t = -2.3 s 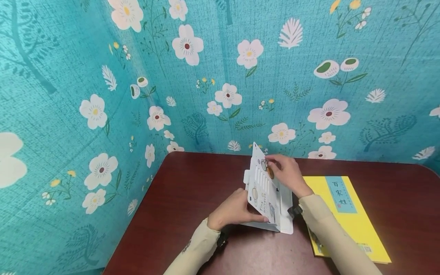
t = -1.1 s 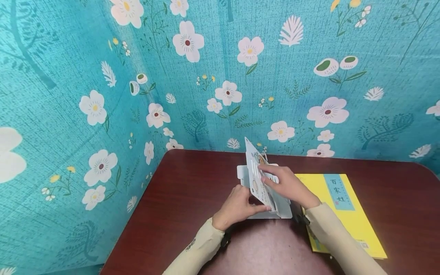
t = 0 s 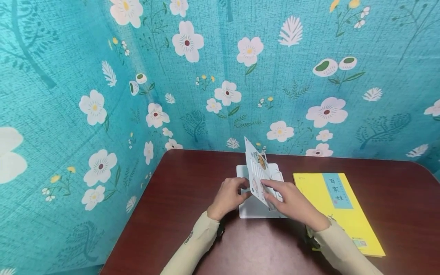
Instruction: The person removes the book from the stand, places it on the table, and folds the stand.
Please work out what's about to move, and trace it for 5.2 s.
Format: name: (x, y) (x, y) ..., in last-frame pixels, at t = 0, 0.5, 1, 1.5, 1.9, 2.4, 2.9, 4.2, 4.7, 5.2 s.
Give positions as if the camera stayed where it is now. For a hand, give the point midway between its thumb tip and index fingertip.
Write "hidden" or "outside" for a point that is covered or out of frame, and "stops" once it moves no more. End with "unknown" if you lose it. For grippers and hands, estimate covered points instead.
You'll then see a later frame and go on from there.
left hand: (254, 191) (254, 188) (256, 190) (256, 189) (256, 190) (255, 192) (254, 193) (256, 193) (255, 184) (253, 178)
right hand: (265, 190) (266, 195) (266, 201) (265, 202) (267, 200) (278, 198) (278, 198) (277, 198) (274, 200) (270, 201)

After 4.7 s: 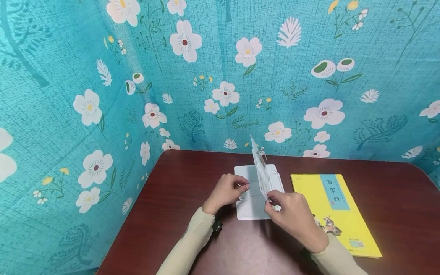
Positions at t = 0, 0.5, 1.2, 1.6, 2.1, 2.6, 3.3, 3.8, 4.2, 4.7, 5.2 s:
left hand: (253, 185) (251, 179) (246, 170) (241, 167) (238, 168) (233, 172) (229, 176) (227, 180) (226, 182) (225, 185) (225, 188)
right hand: (272, 201) (269, 202) (264, 204) (262, 207) (261, 209) (258, 211) (255, 215) (255, 216) (258, 213) (257, 213) (253, 219)

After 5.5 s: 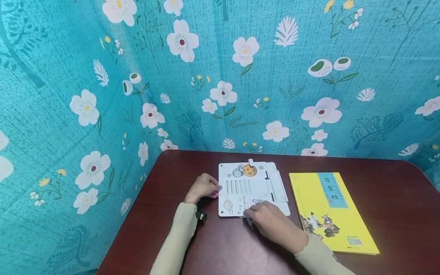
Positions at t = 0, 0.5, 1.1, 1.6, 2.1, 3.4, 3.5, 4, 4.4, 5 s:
right hand: (252, 219) (254, 215) (261, 211) (261, 211) (262, 210) (260, 168) (260, 168) (260, 166) (261, 164) (260, 159)

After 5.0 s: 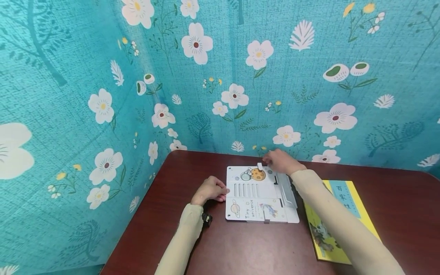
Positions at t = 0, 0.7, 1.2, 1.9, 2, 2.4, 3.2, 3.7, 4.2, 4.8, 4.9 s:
right hand: (269, 163) (267, 165) (267, 167) (269, 169) (270, 170) (274, 173) (284, 181) (286, 187) (286, 189) (282, 191) (281, 190)

